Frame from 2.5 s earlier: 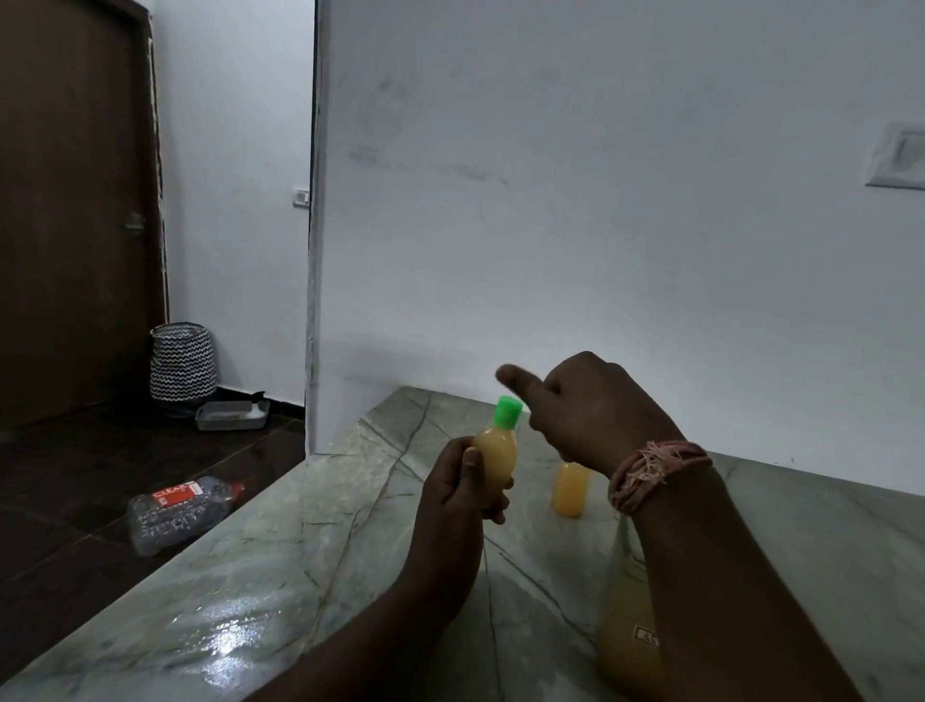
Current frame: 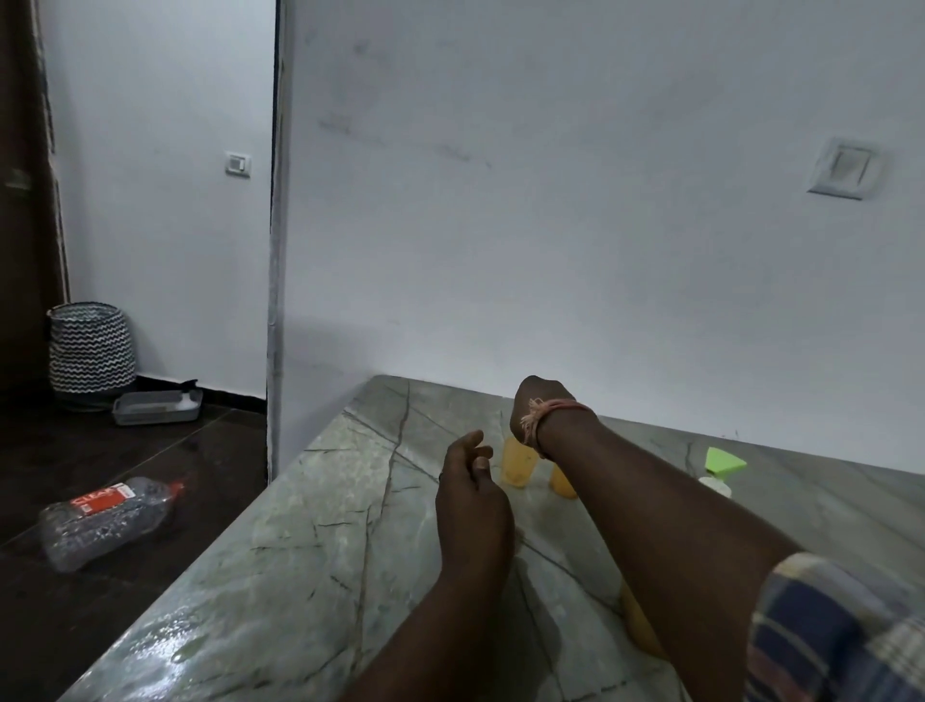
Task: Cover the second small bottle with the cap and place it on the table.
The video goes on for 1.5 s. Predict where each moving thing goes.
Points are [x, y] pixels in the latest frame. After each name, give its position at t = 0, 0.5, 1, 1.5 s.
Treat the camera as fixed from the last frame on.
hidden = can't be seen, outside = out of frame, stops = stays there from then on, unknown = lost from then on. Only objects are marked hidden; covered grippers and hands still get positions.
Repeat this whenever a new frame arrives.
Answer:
soap dispenser with green pump: [668, 582] [668, 582] [668, 582] [689, 540]

